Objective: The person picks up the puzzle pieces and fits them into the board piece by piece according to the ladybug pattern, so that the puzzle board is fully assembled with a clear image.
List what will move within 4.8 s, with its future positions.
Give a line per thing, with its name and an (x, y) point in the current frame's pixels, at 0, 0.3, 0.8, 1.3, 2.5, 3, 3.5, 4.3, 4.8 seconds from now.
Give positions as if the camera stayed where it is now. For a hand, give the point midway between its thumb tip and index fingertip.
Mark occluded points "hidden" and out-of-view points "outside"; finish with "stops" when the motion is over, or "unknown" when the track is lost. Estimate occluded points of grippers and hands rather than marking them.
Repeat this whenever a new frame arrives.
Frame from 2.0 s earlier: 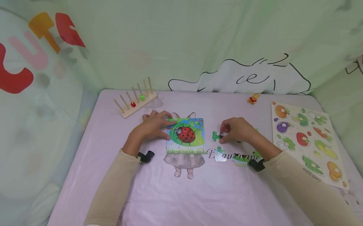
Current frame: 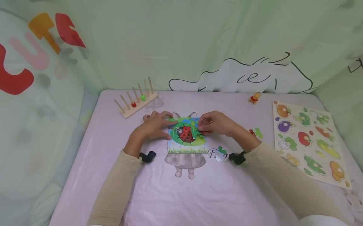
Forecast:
green puzzle piece with ladybug head: (196, 131) (190, 132) (183, 132) (180, 131) (177, 132) stops
right hand: (207, 128) (202, 129) (197, 131) (192, 132) (191, 133) (192, 130) (192, 130) (188, 129) (188, 129)

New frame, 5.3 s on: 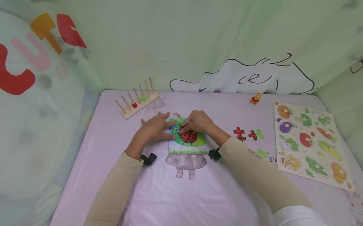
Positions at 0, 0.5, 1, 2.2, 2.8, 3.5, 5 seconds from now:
red black-spotted puzzle piece: (239, 134) (239, 134) (239, 134) (239, 134) (239, 134) (240, 134) (229, 133)
right hand: (189, 130) (189, 130) (189, 128) (234, 125) (246, 129) (246, 131) (236, 127)

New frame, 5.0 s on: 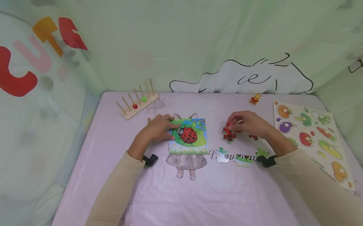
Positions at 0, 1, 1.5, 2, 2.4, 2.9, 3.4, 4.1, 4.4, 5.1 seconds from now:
red black-spotted puzzle piece: (229, 133) (198, 133) (191, 134) (189, 134) stops
right hand: (236, 126) (207, 127) (201, 129) stops

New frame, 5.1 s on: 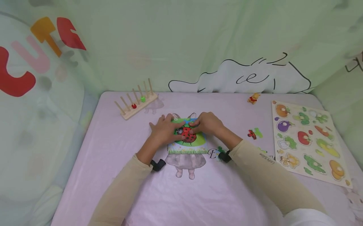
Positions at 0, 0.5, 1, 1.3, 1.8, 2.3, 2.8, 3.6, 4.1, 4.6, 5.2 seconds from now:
right hand: (199, 129) (199, 129) (204, 127) (219, 123) (245, 125) (261, 131) (263, 132) stops

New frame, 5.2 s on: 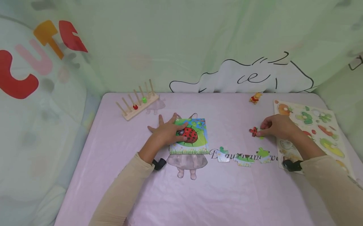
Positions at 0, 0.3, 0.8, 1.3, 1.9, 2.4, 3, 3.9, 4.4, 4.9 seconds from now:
red and light green puzzle piece: (256, 132) (256, 132) (253, 132) (237, 133) (218, 136) (205, 135) (200, 135) stops
right hand: (267, 133) (267, 132) (260, 129) (244, 129) (225, 132) (213, 132) stops

